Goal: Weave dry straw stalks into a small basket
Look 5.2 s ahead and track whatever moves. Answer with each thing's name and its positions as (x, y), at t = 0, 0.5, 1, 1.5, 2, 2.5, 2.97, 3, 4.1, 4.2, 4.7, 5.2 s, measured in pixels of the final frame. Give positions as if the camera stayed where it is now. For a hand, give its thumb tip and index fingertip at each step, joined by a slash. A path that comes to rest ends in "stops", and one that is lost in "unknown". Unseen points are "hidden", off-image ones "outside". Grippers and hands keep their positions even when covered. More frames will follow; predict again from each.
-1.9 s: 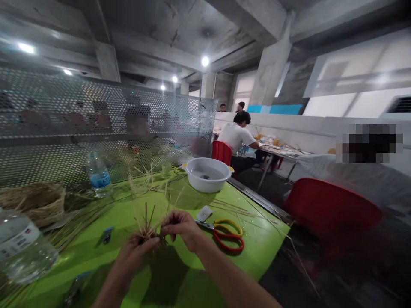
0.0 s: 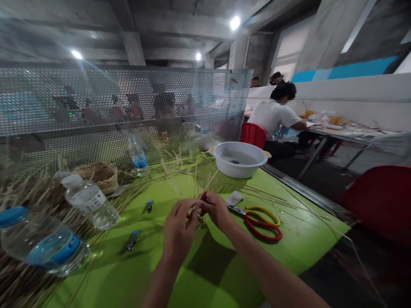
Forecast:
left hand: (192, 207)/(194, 201) (190, 209)/(189, 194) (188, 208)/(192, 200) (191, 209)/(195, 197) (190, 211)/(196, 206) (192, 208)/(193, 210) (188, 206)/(187, 206) (187, 205)/(186, 205) (182, 204)/(178, 205) (181, 205)/(177, 206) (183, 207)/(179, 208) (185, 206)/(181, 207)
right hand: (195, 201)/(200, 204) (197, 205)/(196, 207) (196, 205)/(198, 208) (199, 202)/(198, 204) (196, 203)/(196, 205) (195, 203)/(197, 206) (206, 191)/(205, 192) (207, 190)/(206, 192) (201, 200)/(199, 191) (202, 198)/(199, 189) (203, 202)/(202, 203) (198, 201)/(200, 201)

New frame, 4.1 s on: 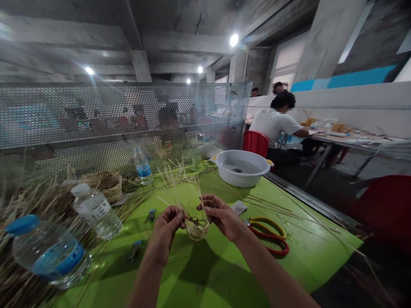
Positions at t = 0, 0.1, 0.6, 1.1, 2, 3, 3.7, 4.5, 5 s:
left hand: (185, 214)/(181, 215) (185, 215)/(181, 215) (186, 217)/(182, 218) (189, 215)/(184, 217) (196, 216)/(193, 216) (197, 216)/(194, 218) (196, 216)/(193, 220) (194, 214)/(192, 218) (193, 214)/(192, 218)
right hand: (205, 209)/(202, 201) (206, 208)/(202, 199) (206, 212)/(205, 213) (202, 211)/(204, 211) (195, 218)/(200, 217) stops

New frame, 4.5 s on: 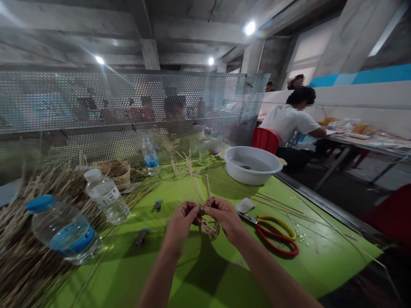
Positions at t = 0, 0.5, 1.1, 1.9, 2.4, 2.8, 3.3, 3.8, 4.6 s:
left hand: (202, 206)/(199, 210) (200, 207)/(199, 210) (202, 211)/(201, 214) (203, 208)/(202, 213) (200, 208)/(198, 210) (201, 207)/(198, 209) (206, 216)/(198, 210) (203, 212)/(197, 212) (200, 209)/(200, 209)

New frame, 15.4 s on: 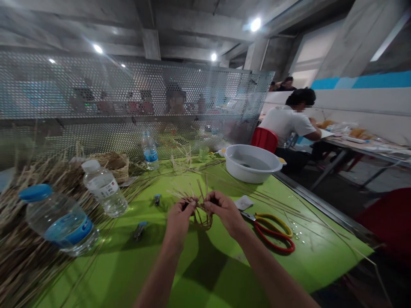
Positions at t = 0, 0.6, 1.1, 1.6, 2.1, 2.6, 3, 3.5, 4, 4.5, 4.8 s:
left hand: (198, 201)/(199, 201) (202, 203)/(203, 201) (204, 204)/(201, 202) (202, 203)/(199, 202) (202, 203)/(199, 201) (198, 206)/(195, 202) (199, 202)/(198, 199) (203, 203)/(201, 200) (203, 204)/(199, 200) (200, 203)/(196, 199) (195, 199)/(192, 196)
right hand: (204, 203)/(207, 203) (205, 204)/(208, 202) (204, 205)/(207, 204) (205, 202)/(209, 201) (207, 204)/(205, 202) (209, 196)/(204, 199) (206, 195)/(194, 200) (206, 198)/(199, 189) (205, 200)/(199, 188) (202, 200)/(194, 189) (200, 196)/(190, 186)

